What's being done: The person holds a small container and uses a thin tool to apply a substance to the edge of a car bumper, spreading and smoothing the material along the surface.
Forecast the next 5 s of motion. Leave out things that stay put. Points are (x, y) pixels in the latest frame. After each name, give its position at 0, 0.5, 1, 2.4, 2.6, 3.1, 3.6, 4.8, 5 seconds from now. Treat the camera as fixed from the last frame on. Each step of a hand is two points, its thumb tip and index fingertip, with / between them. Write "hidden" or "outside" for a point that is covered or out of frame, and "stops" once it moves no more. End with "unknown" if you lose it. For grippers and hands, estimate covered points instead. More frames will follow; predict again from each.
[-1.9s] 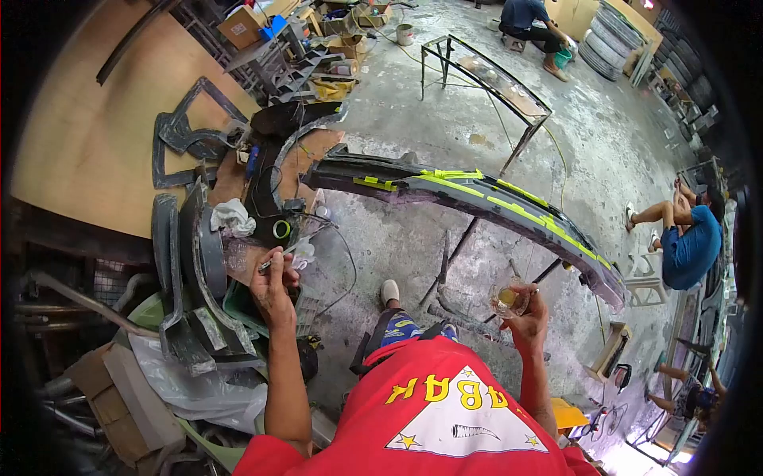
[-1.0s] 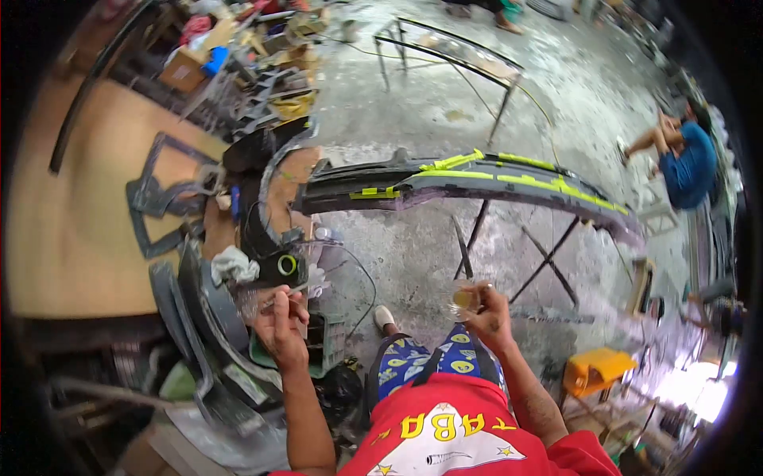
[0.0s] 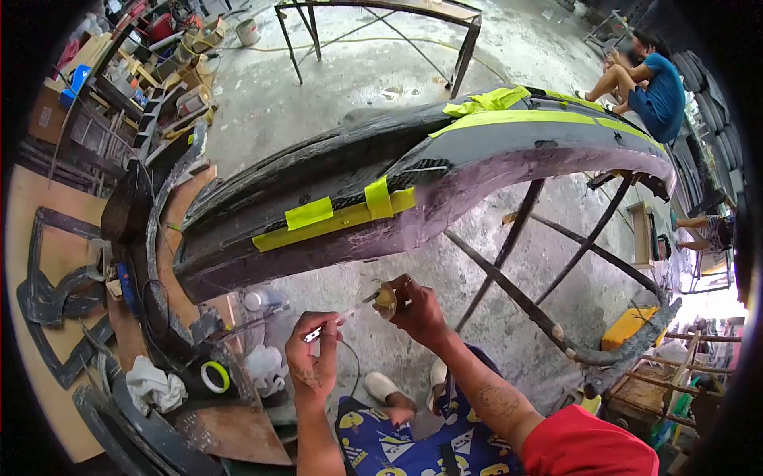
small clear plastic cup of resin: (385, 301) (382, 278) (371, 292) (415, 281) (415, 283) (414, 286) (410, 292) stops
thin flat metal spatula: (343, 315) (351, 298) (347, 318) (389, 311) (391, 304) (373, 301) (363, 308) (366, 269) (357, 254)
left hand: (331, 322)/(336, 316) (341, 301)/(342, 295) (338, 322)/(338, 314) (372, 318)/(377, 313) (380, 309)/(382, 303) (350, 306)/(353, 300) (339, 314)/(343, 309) (303, 313)/(314, 283) (288, 298)/(302, 276)
right hand: (380, 305)/(387, 285) (380, 283)/(386, 267) (371, 297)/(374, 280) (410, 288)/(415, 272) (410, 289)/(415, 273) (409, 296)/(413, 277) (408, 306)/(406, 287) stops

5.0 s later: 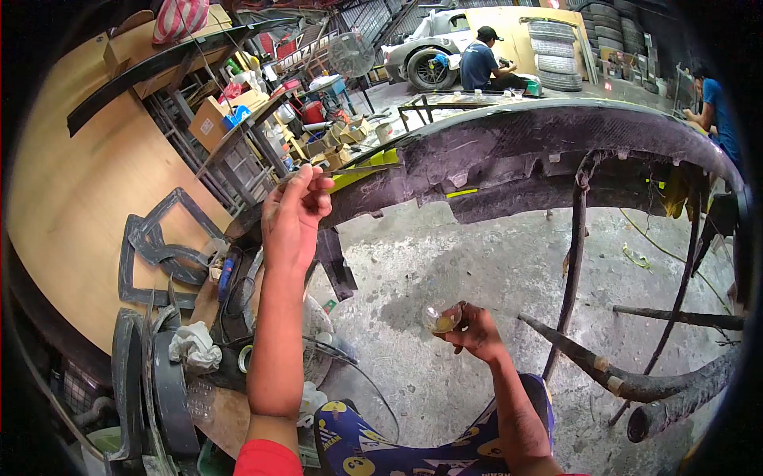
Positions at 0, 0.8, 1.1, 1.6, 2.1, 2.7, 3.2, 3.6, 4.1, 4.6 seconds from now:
small clear plastic cup of resin: (442, 317) (445, 317) (446, 318) (447, 315) (446, 315) (448, 316) (457, 311) (479, 302) stops
thin flat metal spatula: (349, 170) (349, 192) (348, 198) (354, 195) (366, 211) (378, 221) (380, 226) (401, 220) (402, 248) (383, 230)
left hand: (301, 167)/(315, 168) (314, 202)/(323, 192) (322, 204)/(325, 199) (337, 210)/(336, 203) (354, 220)/(353, 219) (360, 239)/(359, 237) (371, 247)/(371, 247) (397, 244)/(408, 245) (393, 273)/(401, 274) (376, 255)/(369, 249)
right hand: (439, 333)/(445, 315) (442, 331)/(447, 314) (444, 332)/(448, 315) (443, 331)/(448, 314) (442, 329)/(447, 313) (444, 330)/(449, 313) (451, 324)/(457, 309) (470, 312)/(476, 299) stops

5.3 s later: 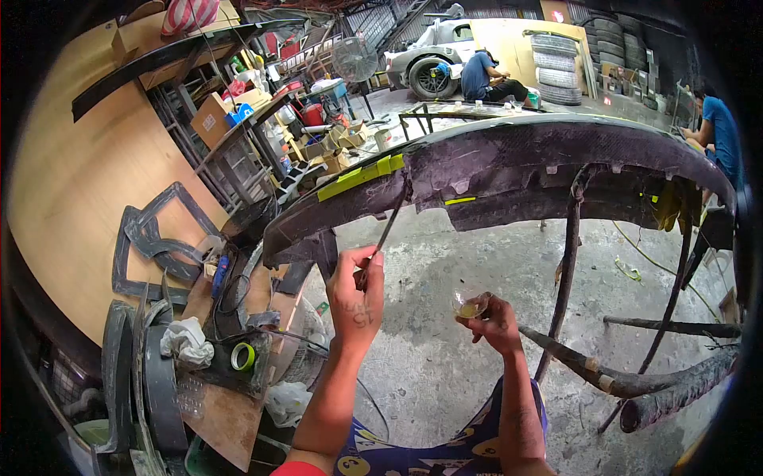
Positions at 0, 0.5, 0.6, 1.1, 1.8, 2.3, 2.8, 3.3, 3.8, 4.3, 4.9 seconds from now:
small clear plastic cup of resin: (470, 307) (468, 305) (468, 306) (459, 315) stops
thin flat metal spatula: (387, 227) (392, 240) (388, 236) (415, 313) (402, 311) (380, 304) (359, 197) (360, 176) (359, 173) (362, 178) (368, 200)
left hand: (378, 253)/(371, 247) (383, 265)/(377, 260) (382, 260)/(376, 255) (391, 314)/(387, 306) (385, 316)/(382, 311) (362, 309)/(357, 305) (335, 204)/(329, 207) (335, 183)/(330, 182) (337, 178)/(331, 173) (339, 185)/(334, 182) (353, 208)/(347, 206)
right hand: (467, 317)/(468, 303) (458, 317)/(466, 304) (457, 316)/(466, 304) (451, 324)/(460, 308) (448, 330)/(454, 311) (447, 322)/(454, 306) (444, 323)/(452, 310) (445, 327)/(455, 312) stops

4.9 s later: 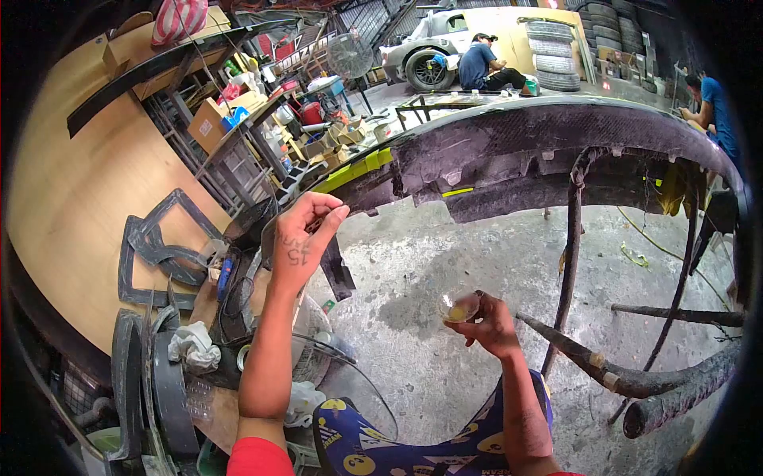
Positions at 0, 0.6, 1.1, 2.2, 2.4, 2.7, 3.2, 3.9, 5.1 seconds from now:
thin flat metal spatula: (358, 196) (357, 199) (354, 202) (356, 225) (361, 214) (362, 218) (370, 224) (367, 225) (363, 204)
left hand: (343, 206)/(338, 204) (341, 209)/(337, 202) (340, 213)/(336, 208) (353, 232)/(348, 230) (352, 231)/(348, 230) (354, 233)/(351, 231) (359, 242)/(354, 238) (352, 240)/(348, 237) (354, 222)/(350, 222)

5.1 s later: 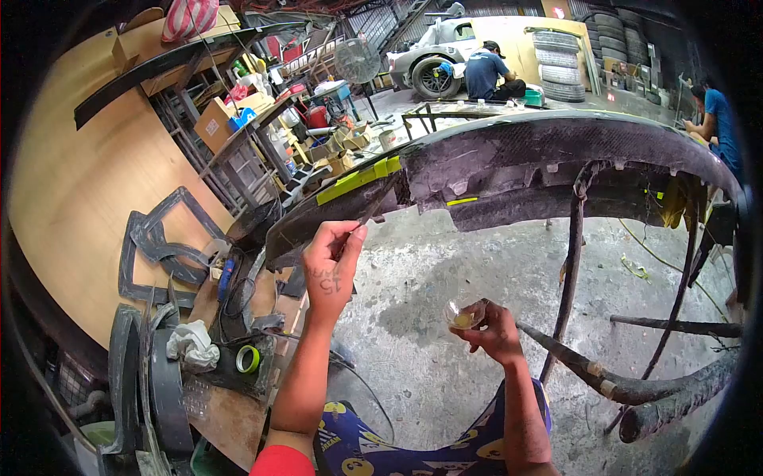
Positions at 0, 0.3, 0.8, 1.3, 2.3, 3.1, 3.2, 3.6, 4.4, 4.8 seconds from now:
small clear plastic cup of resin: (465, 314) (465, 315) (464, 315) (478, 310) stops
thin flat metal spatula: (371, 211) (371, 211) (381, 227) (404, 231) (384, 256) (366, 232) (366, 230) (370, 234) (360, 215) (362, 209)
left hand: (361, 228)/(357, 227) (361, 228)/(358, 228) (369, 246)/(366, 243) (397, 255)/(404, 255) (373, 276)/(368, 272) (354, 247)/(348, 243) (351, 248)/(346, 244) (354, 248)/(350, 244) (348, 228)/(345, 226) (348, 220)/(345, 216)
right hand: (457, 329)/(463, 315) (456, 328)/(463, 314) (454, 329)/(461, 315) (466, 321)/(474, 309) stops

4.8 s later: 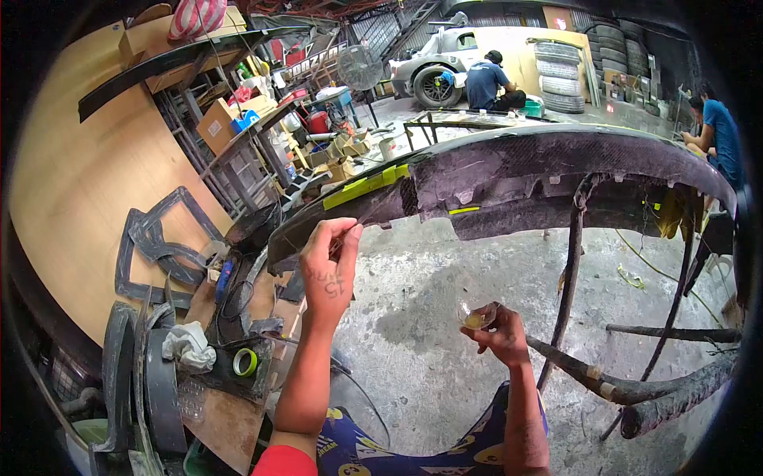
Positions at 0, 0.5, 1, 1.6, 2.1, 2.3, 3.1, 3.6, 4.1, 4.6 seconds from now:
small clear plastic cup of resin: (477, 317) (462, 327) (462, 324) (461, 320) (478, 315) (478, 317) (477, 318) (469, 322) (449, 336) (431, 326)
thin flat metal spatula: (370, 215) (420, 326) (408, 320) (371, 268) (364, 198) (365, 189) (366, 196) (377, 233) (409, 330) (345, 300)
left hand: (356, 226)/(353, 222) (405, 328)/(403, 318) (388, 322)/(388, 316) (342, 279)/(340, 272) (339, 205)/(336, 200) (339, 198)/(336, 192) (344, 202)/(340, 198) (349, 248)/(347, 240) (393, 331)/(391, 329) (329, 300)/(328, 298)
right hand: (466, 328)/(473, 315) (456, 339)/(465, 318) (454, 337)/(462, 317) (455, 333)/(460, 317) (471, 328)/(477, 313) (469, 330)/(475, 316) (468, 331)/(476, 316) (462, 336)/(468, 320) (446, 346)/(453, 329) (422, 335)/(433, 320)

